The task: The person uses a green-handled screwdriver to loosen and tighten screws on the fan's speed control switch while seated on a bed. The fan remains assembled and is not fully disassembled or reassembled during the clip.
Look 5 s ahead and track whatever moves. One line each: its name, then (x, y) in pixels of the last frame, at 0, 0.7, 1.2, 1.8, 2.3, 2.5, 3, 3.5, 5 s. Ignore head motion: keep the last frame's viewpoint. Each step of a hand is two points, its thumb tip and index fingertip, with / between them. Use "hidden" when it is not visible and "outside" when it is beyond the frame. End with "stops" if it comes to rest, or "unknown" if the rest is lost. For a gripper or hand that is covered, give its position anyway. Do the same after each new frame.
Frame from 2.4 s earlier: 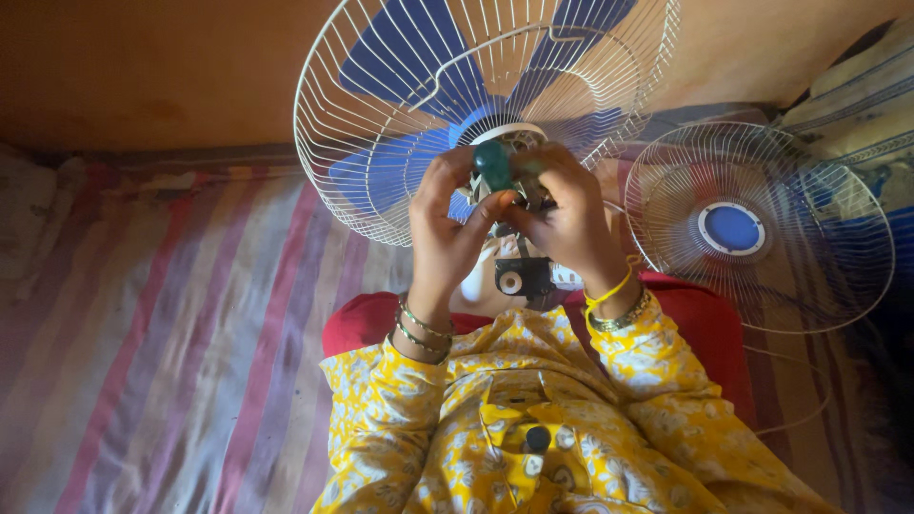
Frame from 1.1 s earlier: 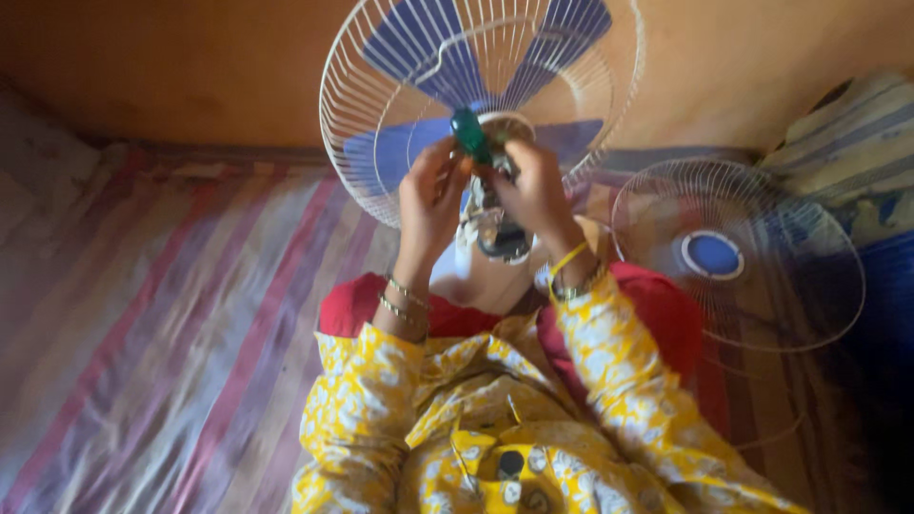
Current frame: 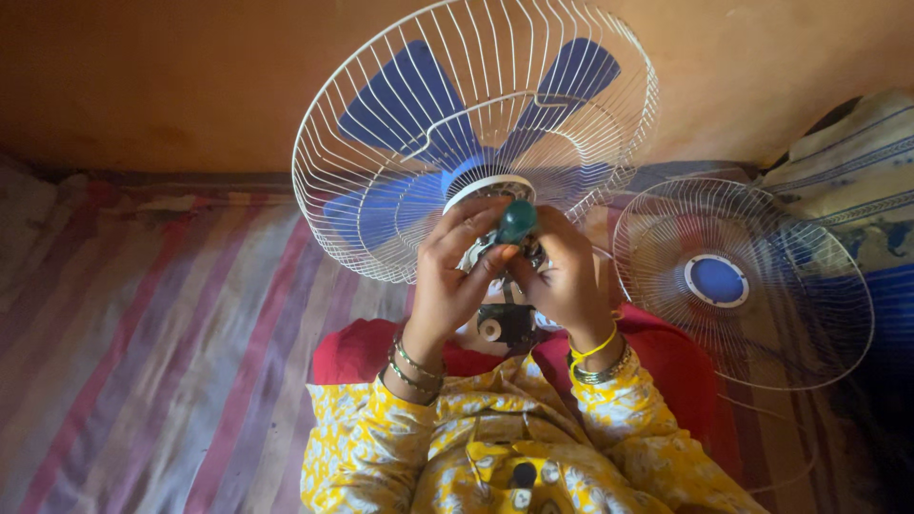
green-handled screwdriver: (514, 224) (515, 234) (523, 234) (494, 250) (532, 245) (541, 267) (530, 307) (542, 319) (527, 270)
left hand: (514, 251)/(507, 212) (532, 259)/(511, 220) (514, 253)/(508, 223) (521, 270)/(500, 230) (536, 267)/(530, 222) (509, 273)/(512, 240) (527, 334)/(540, 288) (472, 286)/(449, 247) (549, 270)/(521, 242)
right hand: (507, 251)/(510, 226) (505, 259)/(508, 222) (509, 256)/(510, 225) (502, 269)/(504, 229) (517, 258)/(525, 236) (524, 271)/(538, 250) (499, 323)/(527, 281) (515, 318)/(555, 319) (510, 264)/(543, 235)

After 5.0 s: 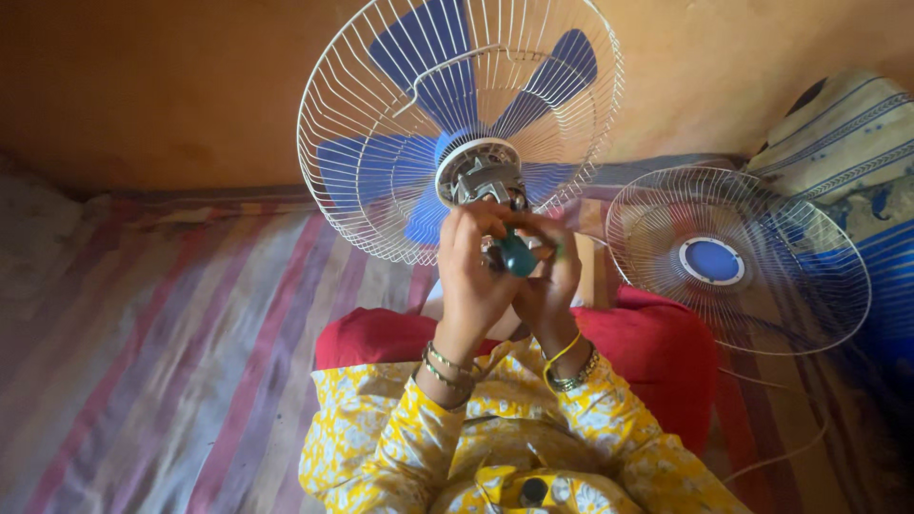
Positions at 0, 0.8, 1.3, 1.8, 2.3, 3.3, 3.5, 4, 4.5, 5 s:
green-handled screwdriver: (511, 251) (519, 264) (519, 273) (513, 270) (500, 275) (527, 270) (532, 255) (504, 290) (509, 273) (506, 307)
left hand: (533, 250)/(502, 223) (510, 292)/(509, 260) (519, 299)/(516, 276) (512, 299)/(511, 273) (500, 289)/(473, 269) (517, 288)/(466, 236) (518, 291)/(468, 240) (515, 311)/(489, 277) (507, 294)/(459, 258) (513, 304)/(484, 248)
right hand: (496, 246)/(526, 217) (503, 306)/(538, 277) (519, 316)/(533, 294) (520, 322)/(522, 300) (480, 308)/(485, 284) (519, 282)/(537, 266) (527, 264)/(546, 241) (482, 345)/(491, 331) (498, 302)/(523, 284) (485, 336)/(495, 331)

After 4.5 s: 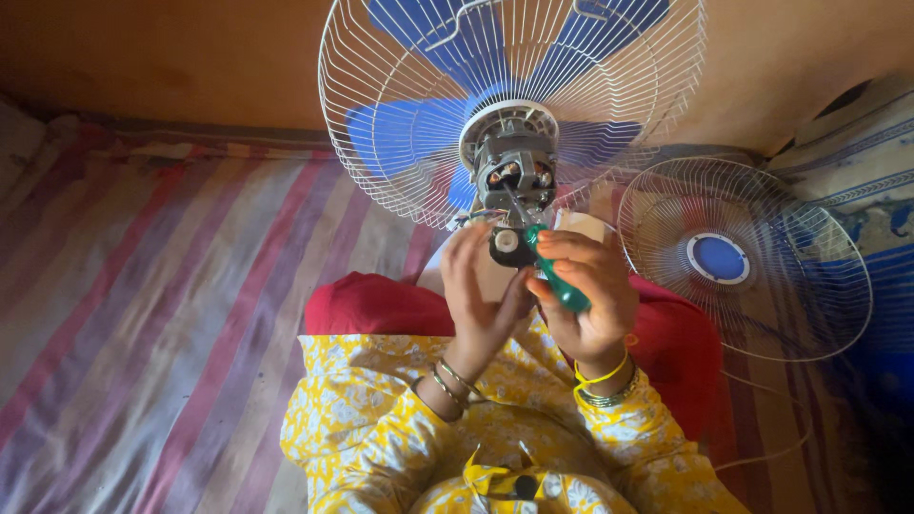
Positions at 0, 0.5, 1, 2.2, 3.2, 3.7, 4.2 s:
green-handled screwdriver: (543, 250) (526, 285) (565, 237) (546, 271) (555, 242) (554, 277) (529, 273)
left hand: (528, 271)/(483, 227) (528, 282)/(507, 220) (546, 285)/(507, 224) (529, 281)/(506, 222) (538, 280)/(507, 224) (531, 282)/(507, 224) (521, 287)/(487, 210)
right hand: (525, 279)/(557, 263) (499, 313)/(514, 309) (537, 241)/(564, 215) (509, 290)/(529, 282) (534, 238)/(550, 219) (520, 282)/(551, 266) (495, 271)/(512, 251)

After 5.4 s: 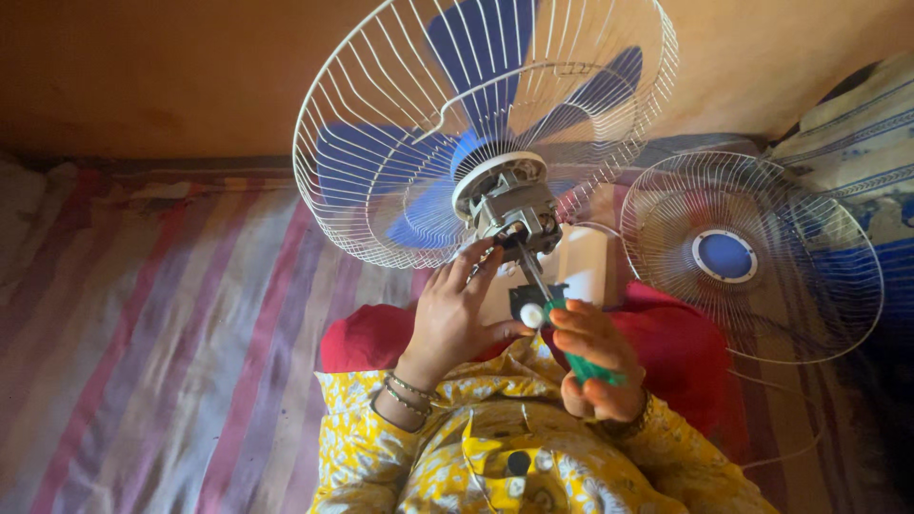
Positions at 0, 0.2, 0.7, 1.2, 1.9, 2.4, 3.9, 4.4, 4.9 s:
green-handled screwdriver: (558, 317) (539, 324) (549, 289) (536, 324) (549, 258) (557, 272) (549, 318) (544, 323) (536, 323)
left hand: (529, 330)/(496, 248) (522, 324)/(495, 247) (523, 318)/(494, 247) (517, 315)/(490, 246) (524, 317)/(495, 239) (525, 313)/(492, 234) (536, 312)/(497, 231) (533, 306)/(524, 271) (525, 310)/(514, 307)
right hand: (567, 385)/(583, 382) (530, 408)/(542, 406) (546, 331)/(565, 317) (519, 418)/(538, 399) (552, 271)/(581, 245) (545, 290)/(596, 280) (550, 375)/(583, 366) (547, 366)/(548, 345) (525, 382)/(556, 361)

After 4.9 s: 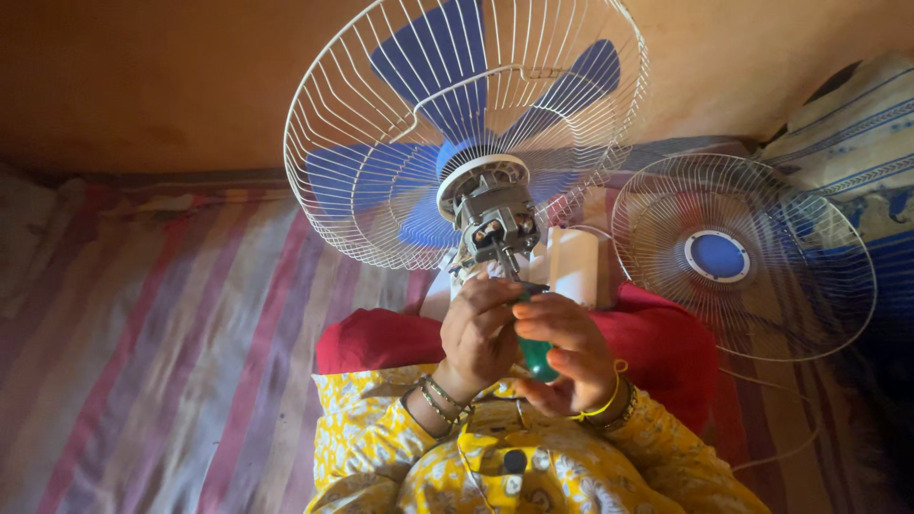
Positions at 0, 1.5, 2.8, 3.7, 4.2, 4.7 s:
green-handled screwdriver: (528, 321) (525, 317) (576, 303) (558, 329) (540, 300) (548, 329)
left hand: (519, 309)/(507, 306) (525, 324)/(522, 299) (471, 274)/(472, 253) (482, 266)/(479, 248) stops
right hand: (518, 378)/(547, 357) (528, 373)/(542, 372) (581, 355)/(594, 303) (542, 352)/(566, 329) (519, 309)/(542, 284) (531, 347)/(554, 331)

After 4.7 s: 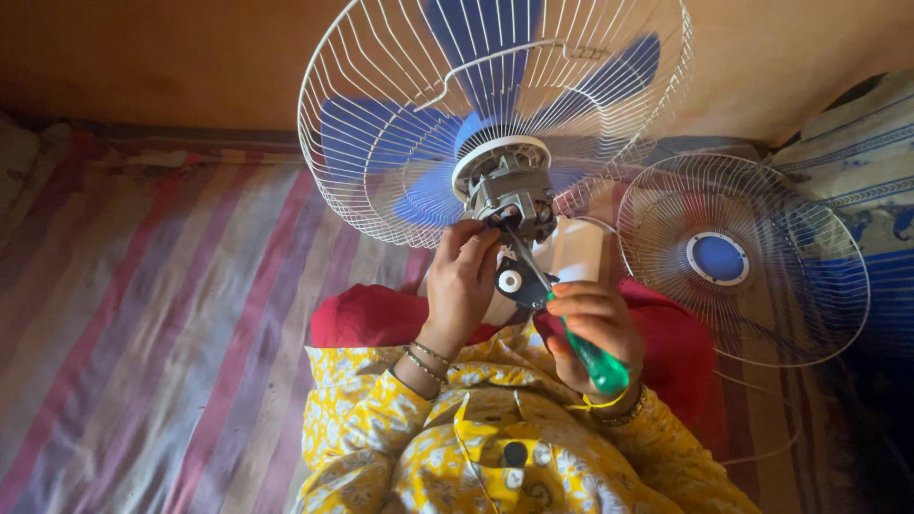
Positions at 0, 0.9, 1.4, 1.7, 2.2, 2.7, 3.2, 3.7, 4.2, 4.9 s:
green-handled screwdriver: (567, 317) (543, 323) (566, 268) (557, 308) (552, 296) (544, 324) (562, 260) (537, 329) (559, 265) (574, 307)
right hand: (547, 335)/(574, 319) (518, 339)/(542, 335) (537, 269)/(556, 250) (527, 313)/(555, 300) (520, 300)/(546, 286) (521, 335)/(541, 332) (534, 257)/(552, 241) (509, 343)/(529, 334) (533, 264)/(548, 244) (562, 321)/(578, 303)

